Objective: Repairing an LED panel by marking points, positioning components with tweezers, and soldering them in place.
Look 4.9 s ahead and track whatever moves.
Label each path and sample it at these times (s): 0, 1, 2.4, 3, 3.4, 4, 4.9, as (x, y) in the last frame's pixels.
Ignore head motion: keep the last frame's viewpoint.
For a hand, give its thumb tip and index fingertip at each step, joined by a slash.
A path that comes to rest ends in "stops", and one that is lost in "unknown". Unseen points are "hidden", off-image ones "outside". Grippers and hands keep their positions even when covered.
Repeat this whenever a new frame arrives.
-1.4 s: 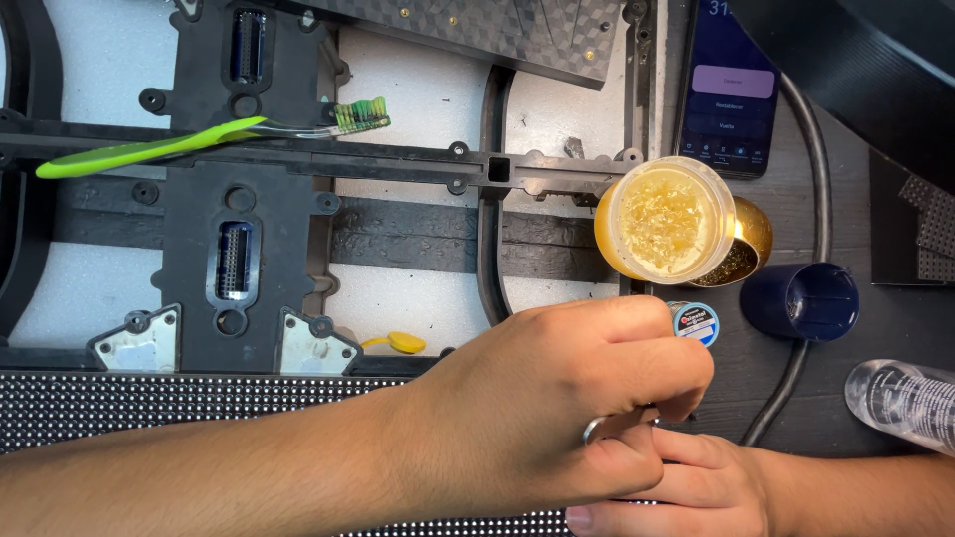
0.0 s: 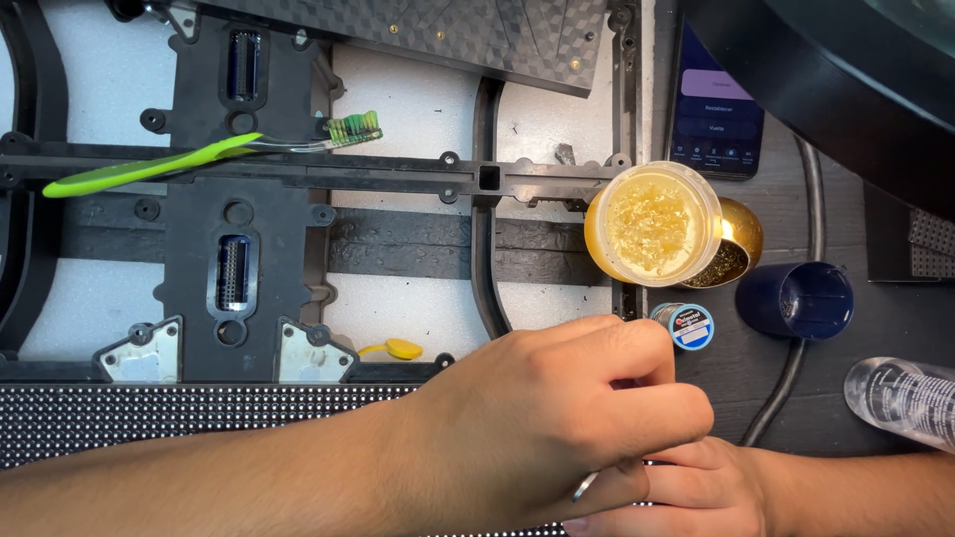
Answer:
metal tweezers: (594, 480) (598, 475) (606, 495) stops
left hand: (669, 435)/(657, 447) (689, 443)/(663, 440) (681, 446)/(681, 453) (674, 437)/(667, 452) (691, 450)/(686, 454) (686, 448)/(674, 455) (677, 439)/(677, 454)
right hand: (636, 533)/(581, 521) (660, 536)/(587, 523) (667, 536)/(596, 532) outside/(599, 532) outside/(594, 533) outside/(602, 532) outside/(598, 531)

